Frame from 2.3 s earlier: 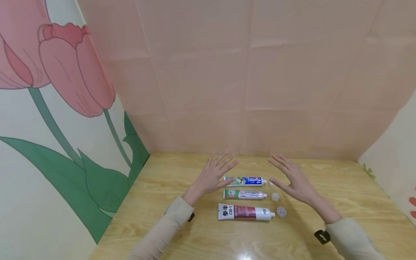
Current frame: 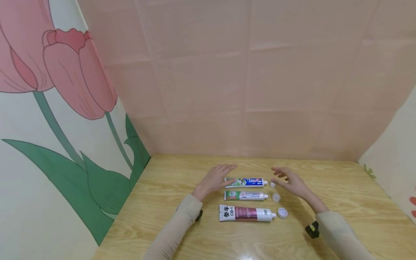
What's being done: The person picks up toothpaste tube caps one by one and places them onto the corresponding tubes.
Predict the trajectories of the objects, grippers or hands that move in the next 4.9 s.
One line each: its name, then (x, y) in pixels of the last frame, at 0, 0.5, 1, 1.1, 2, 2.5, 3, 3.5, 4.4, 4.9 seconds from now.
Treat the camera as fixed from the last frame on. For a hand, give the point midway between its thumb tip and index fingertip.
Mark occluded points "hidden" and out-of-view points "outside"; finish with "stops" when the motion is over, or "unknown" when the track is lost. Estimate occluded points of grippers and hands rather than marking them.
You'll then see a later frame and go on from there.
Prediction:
small white toothpaste cap: (272, 185) (272, 185) (272, 185) (272, 185) (272, 185) (273, 186) (273, 185) (272, 183) (274, 182) (275, 177)
left hand: (244, 174) (245, 177) (245, 177) (245, 177) (248, 181) (250, 184) (253, 185) (253, 183) (251, 182) (251, 179)
right hand: (280, 174) (280, 180) (280, 182) (280, 183) (278, 185) (277, 186) (278, 187) (277, 185) (279, 183) (281, 177)

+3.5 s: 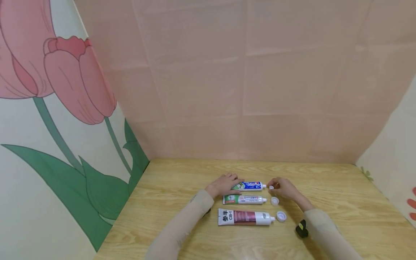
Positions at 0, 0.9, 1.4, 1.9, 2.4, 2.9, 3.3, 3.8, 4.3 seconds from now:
blue and green toothpaste tube: (245, 186) (244, 185) (245, 182) (245, 178) stops
small white toothpaste cap: (271, 187) (273, 186) (274, 181) (275, 178) (276, 176) (277, 175) (277, 175) (272, 176) (270, 176)
left hand: (251, 188) (250, 186) (250, 183) (249, 179) (248, 178) (248, 177) (247, 178) stops
right hand: (276, 189) (278, 188) (280, 181) (280, 178) (282, 176) (283, 175) (283, 175) (280, 176) (278, 176)

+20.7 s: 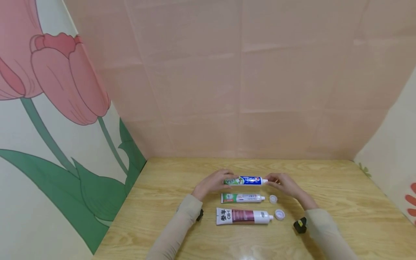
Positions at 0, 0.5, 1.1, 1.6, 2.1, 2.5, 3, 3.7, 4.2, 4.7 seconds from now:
left hand: (243, 184) (243, 184) (244, 184) (243, 185) (243, 186) (243, 185) (243, 187) (243, 187) (245, 192) (247, 196)
right hand: (274, 183) (273, 183) (274, 182) (273, 183) (273, 184) (273, 184) (274, 184) (279, 184) (280, 188) (278, 195)

